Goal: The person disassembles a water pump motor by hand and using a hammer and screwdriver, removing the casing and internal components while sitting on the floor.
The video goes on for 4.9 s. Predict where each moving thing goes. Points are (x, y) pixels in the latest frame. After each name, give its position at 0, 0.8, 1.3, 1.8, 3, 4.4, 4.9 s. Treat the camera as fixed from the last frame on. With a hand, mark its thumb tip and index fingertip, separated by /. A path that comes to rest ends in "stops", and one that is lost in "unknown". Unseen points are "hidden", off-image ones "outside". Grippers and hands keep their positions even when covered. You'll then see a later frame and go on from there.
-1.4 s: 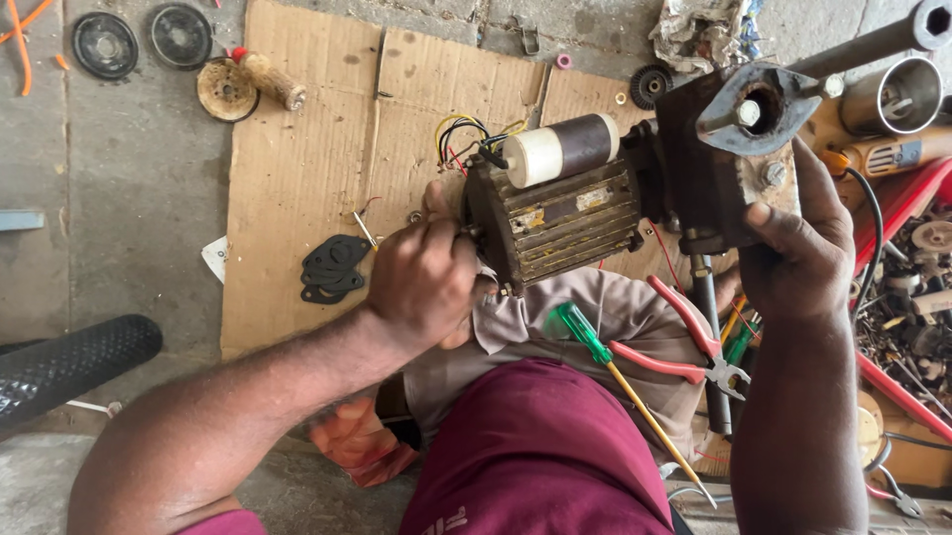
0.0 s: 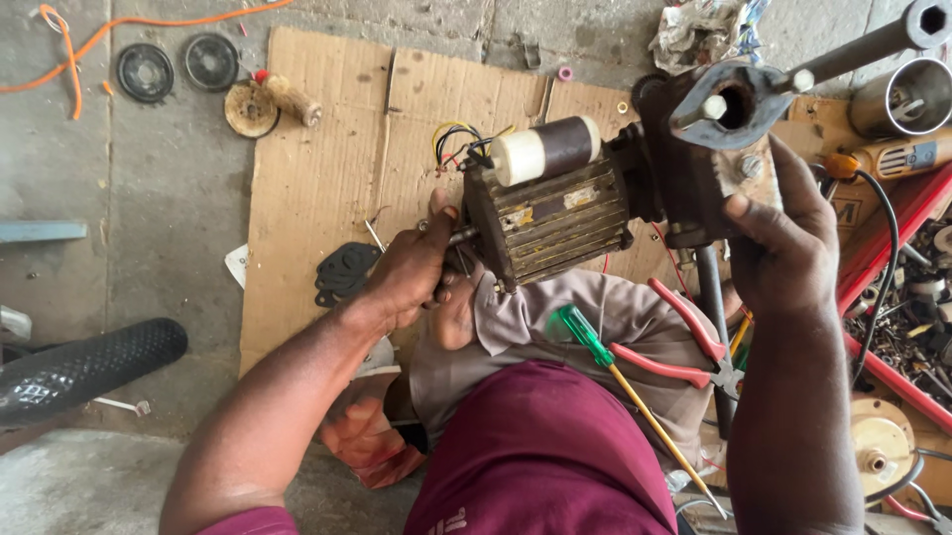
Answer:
water pump motor with capacitor: (625, 181) (592, 181) (572, 185) (555, 184) (545, 194) (424, 219) (436, 206)
left hand: (447, 210)/(457, 267) (447, 264)/(428, 214) (434, 240)/(417, 225) (399, 194)/(408, 227) (402, 181)/(413, 209) (346, 195)/(359, 196) (348, 177)/(356, 170)
right hand: (738, 205)/(747, 124) (692, 214)/(718, 149) (685, 212)/(714, 152) (689, 212)/(714, 151) (697, 254)/(684, 212) (679, 342)/(671, 324) (615, 339)/(625, 316)

